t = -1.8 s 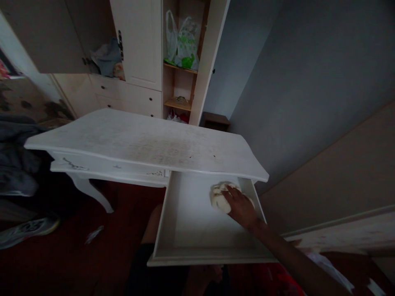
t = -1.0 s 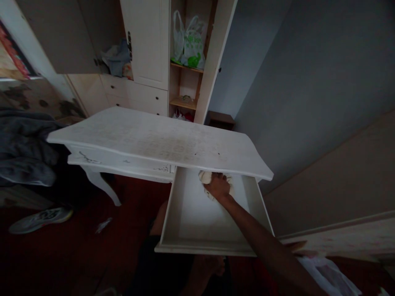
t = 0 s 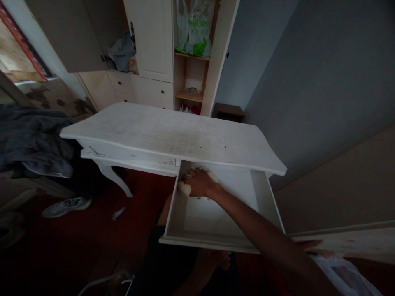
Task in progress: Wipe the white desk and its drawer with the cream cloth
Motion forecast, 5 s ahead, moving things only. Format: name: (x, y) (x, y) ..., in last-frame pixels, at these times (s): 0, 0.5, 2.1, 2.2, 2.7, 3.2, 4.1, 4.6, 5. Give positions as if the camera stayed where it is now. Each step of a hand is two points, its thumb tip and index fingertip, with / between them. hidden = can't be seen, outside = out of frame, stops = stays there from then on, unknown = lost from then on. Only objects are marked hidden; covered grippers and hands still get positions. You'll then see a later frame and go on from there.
cream cloth: (194, 183) (191, 220) hidden (265, 237) (250, 180) (240, 192) (245, 182) (244, 186) (236, 191)
right hand: (187, 190)/(185, 184) (184, 223)/(182, 215) unknown

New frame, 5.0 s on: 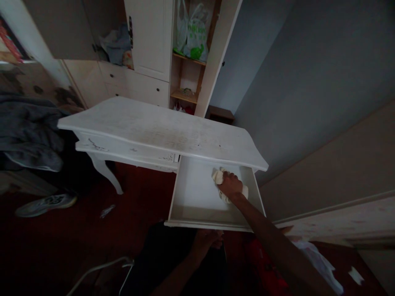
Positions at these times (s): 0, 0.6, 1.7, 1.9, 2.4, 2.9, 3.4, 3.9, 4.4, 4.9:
cream cloth: (227, 184) (226, 184) (199, 171) (195, 170) (193, 181) (192, 203) (216, 204) (239, 205) (228, 184) (183, 176)
right hand: (221, 178)/(226, 176) (220, 178)/(224, 176) (190, 167)/(192, 163) (184, 166)/(185, 162) (184, 184)/(183, 181) (185, 214)/(179, 216) unknown

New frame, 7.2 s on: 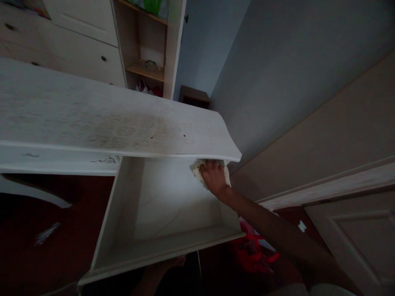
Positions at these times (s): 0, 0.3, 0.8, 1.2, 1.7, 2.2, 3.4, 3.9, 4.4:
cream cloth: (209, 173) (208, 172) (204, 175) (182, 174) (148, 173) (141, 208) (206, 114) (198, 132) (203, 133)
white desk drawer: hidden (171, 212) (180, 206) (183, 206) (186, 207) (185, 206) (182, 205) stops
right hand: (205, 171)/(203, 169) (203, 167)/(203, 168) (196, 169)/(197, 166) unknown

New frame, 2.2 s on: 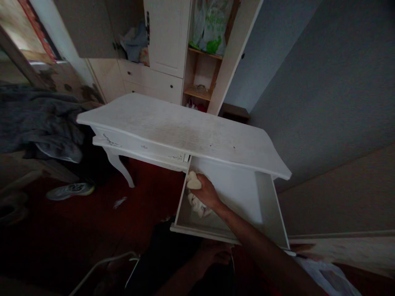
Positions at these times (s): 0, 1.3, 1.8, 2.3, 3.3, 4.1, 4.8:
cream cloth: (197, 196) (263, 131) (246, 145) (251, 146) stops
white desk drawer: (230, 206) (227, 204) (223, 206) (225, 204) (231, 199) (230, 186) (227, 173)
left hand: (229, 245)/(230, 247) (225, 244)/(226, 247) (222, 243)/(223, 246) (223, 241)/(228, 246) (230, 237)/(235, 246) (227, 202)/(233, 212) (222, 174)/(229, 178)
right hand: (191, 189)/(190, 180) (271, 122)/(270, 118) (246, 153)/(241, 141) (272, 142)/(263, 147) (266, 145)/(270, 154) stops

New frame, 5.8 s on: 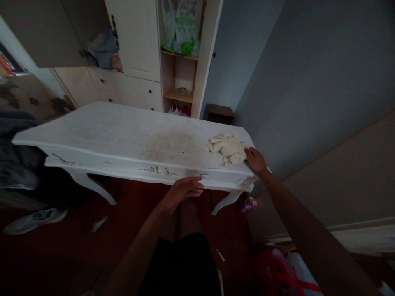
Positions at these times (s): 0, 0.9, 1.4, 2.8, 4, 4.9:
cream cloth: (228, 149) (228, 149) (222, 147) (202, 187) (167, 189) (233, 191)
left hand: (198, 182)/(201, 179) (146, 129)/(148, 130) (144, 128)/(146, 128) stops
right hand: (245, 148)/(246, 156) (241, 157)/(237, 140) (228, 161)/(226, 136) (209, 190)/(211, 178) (175, 190)/(170, 176) (241, 197)/(246, 181)

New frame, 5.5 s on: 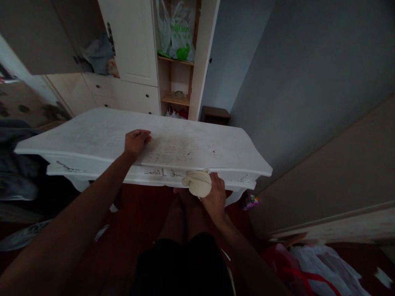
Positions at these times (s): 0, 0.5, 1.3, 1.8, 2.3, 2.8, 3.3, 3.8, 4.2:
cream cloth: (197, 183) (164, 186) (205, 195) (262, 172) (225, 146) (232, 148) stops
right hand: (202, 186)/(208, 173) (170, 190)/(174, 174) (213, 197)/(208, 184) (260, 178)/(266, 166) (227, 150)/(231, 138) (243, 144)/(248, 131) (267, 141)/(257, 146) (256, 144)/(255, 145) (257, 142)/(254, 147)

